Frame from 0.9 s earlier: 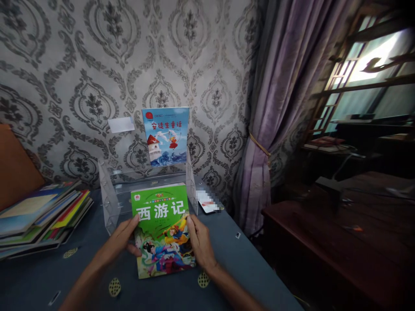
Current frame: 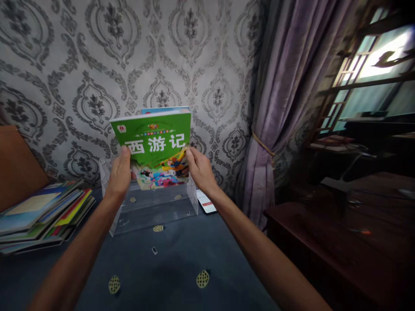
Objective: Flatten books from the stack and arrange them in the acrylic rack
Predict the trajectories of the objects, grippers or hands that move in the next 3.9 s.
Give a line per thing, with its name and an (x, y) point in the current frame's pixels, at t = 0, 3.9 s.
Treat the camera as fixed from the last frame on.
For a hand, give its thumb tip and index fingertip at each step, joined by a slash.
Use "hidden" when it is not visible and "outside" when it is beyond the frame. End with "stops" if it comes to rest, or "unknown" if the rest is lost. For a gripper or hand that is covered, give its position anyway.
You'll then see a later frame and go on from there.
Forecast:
green Journey to the West book: (156, 153) (169, 157)
left hand: (125, 146)/(137, 158) (147, 149)/(152, 157)

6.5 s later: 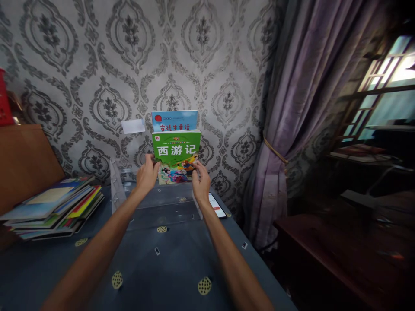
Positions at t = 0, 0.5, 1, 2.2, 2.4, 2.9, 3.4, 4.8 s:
blue little carp picture book: (43, 200) (43, 200) (43, 200) (43, 200) (43, 200) (45, 198) (35, 208) outside
left hand: (158, 163)/(155, 157) (158, 160)/(154, 160) (157, 162)/(154, 162) (145, 176)/(146, 170) (115, 191)/(116, 185) (48, 213)/(48, 205) (42, 221)/(44, 220) outside/(67, 304)
right hand: (194, 172)/(190, 164) (192, 171)/(191, 163) (195, 170)/(192, 164) (198, 170)/(194, 163) (198, 168)/(193, 162) (153, 221)/(140, 222) (152, 276)/(139, 280) (147, 280)/(137, 285)

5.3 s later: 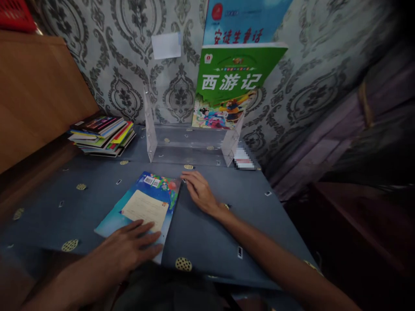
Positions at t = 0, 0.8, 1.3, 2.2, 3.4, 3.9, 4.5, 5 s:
blue little carp picture book: (143, 213) (169, 215) (176, 191) (184, 194) stops
left hand: (137, 252)/(161, 243) (143, 241)/(162, 232) (175, 208)/(181, 195) (192, 208)/(192, 198) (191, 210)/(200, 209) (194, 211)/(196, 207) (189, 206)/(202, 204) (192, 211)/(199, 209)
right hand: (187, 181)/(178, 179) (201, 177)/(193, 174) (200, 180)/(194, 177) (204, 202)/(196, 197) (203, 216)/(194, 198) (208, 217)/(195, 198) (207, 213)/(195, 197) (207, 214)/(196, 198)

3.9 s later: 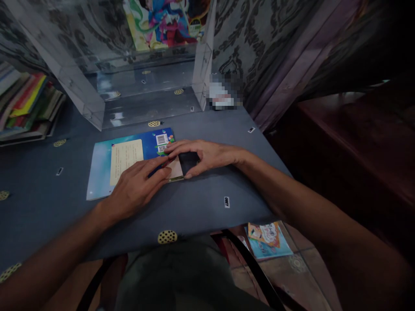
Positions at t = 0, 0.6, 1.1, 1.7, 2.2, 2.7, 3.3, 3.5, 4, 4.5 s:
left hand: (167, 179)/(169, 172) (158, 175)/(175, 166) (165, 179)/(173, 173) (164, 176)/(174, 170) (166, 179)/(173, 175) (166, 184)/(175, 181) (162, 188)/(175, 186) (165, 186)/(177, 181) (166, 180)/(177, 171) (164, 181)/(175, 172)
right hand: (186, 179)/(166, 161) (183, 175)/(165, 160) (183, 176)/(166, 162) (181, 174)/(166, 162) (182, 178)/(165, 162) (183, 173)/(166, 162) (174, 174)/(165, 162) (175, 176)/(164, 162) (176, 183)/(161, 158) (134, 144)/(130, 138)

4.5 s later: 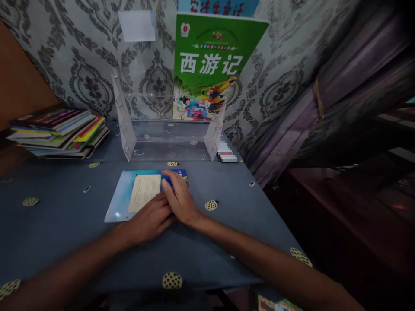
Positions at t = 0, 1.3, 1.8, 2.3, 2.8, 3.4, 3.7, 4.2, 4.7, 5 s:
blue little carp picture book: (150, 194) (152, 193) (153, 194) (153, 194) (153, 209) (155, 259) (154, 262) (160, 188) (169, 195) (171, 195)
left hand: (175, 216)/(186, 209) (143, 185)/(141, 171) (145, 187)/(142, 173) (146, 192)/(148, 181) (146, 208)/(150, 190) outside/(155, 263) (95, 302)/(138, 284) (136, 167)/(137, 164) (149, 172)/(148, 173) (173, 192)/(174, 180)
right hand: (162, 179)/(157, 173) (157, 193)/(166, 173) (160, 206)/(165, 182) (162, 219)/(160, 193) (167, 264)/(163, 217) (194, 294)/(171, 281) (203, 294)/(179, 278) (192, 168)/(187, 169) (185, 173)/(188, 174) (186, 173)/(189, 171)

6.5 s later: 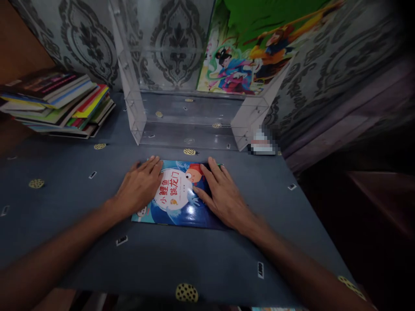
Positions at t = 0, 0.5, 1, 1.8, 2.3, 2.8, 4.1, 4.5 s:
blue little carp picture book: (182, 193) (184, 191) (185, 192) (186, 203) (168, 209) (171, 207) (170, 201) (166, 204)
left hand: (161, 174)/(163, 164) (161, 173)/(162, 162) (161, 172)/(162, 161) (174, 171)/(182, 164) (188, 200)/(194, 183) (163, 194)/(169, 186) (153, 182)/(156, 169) (153, 182)/(156, 169)
right hand: (193, 188)/(198, 165) (195, 186)/(199, 164) (201, 180)/(200, 160) (212, 209)/(216, 190) (203, 244)/(204, 231) (161, 184)/(156, 171) (175, 202)/(178, 179) (178, 242)/(176, 208)

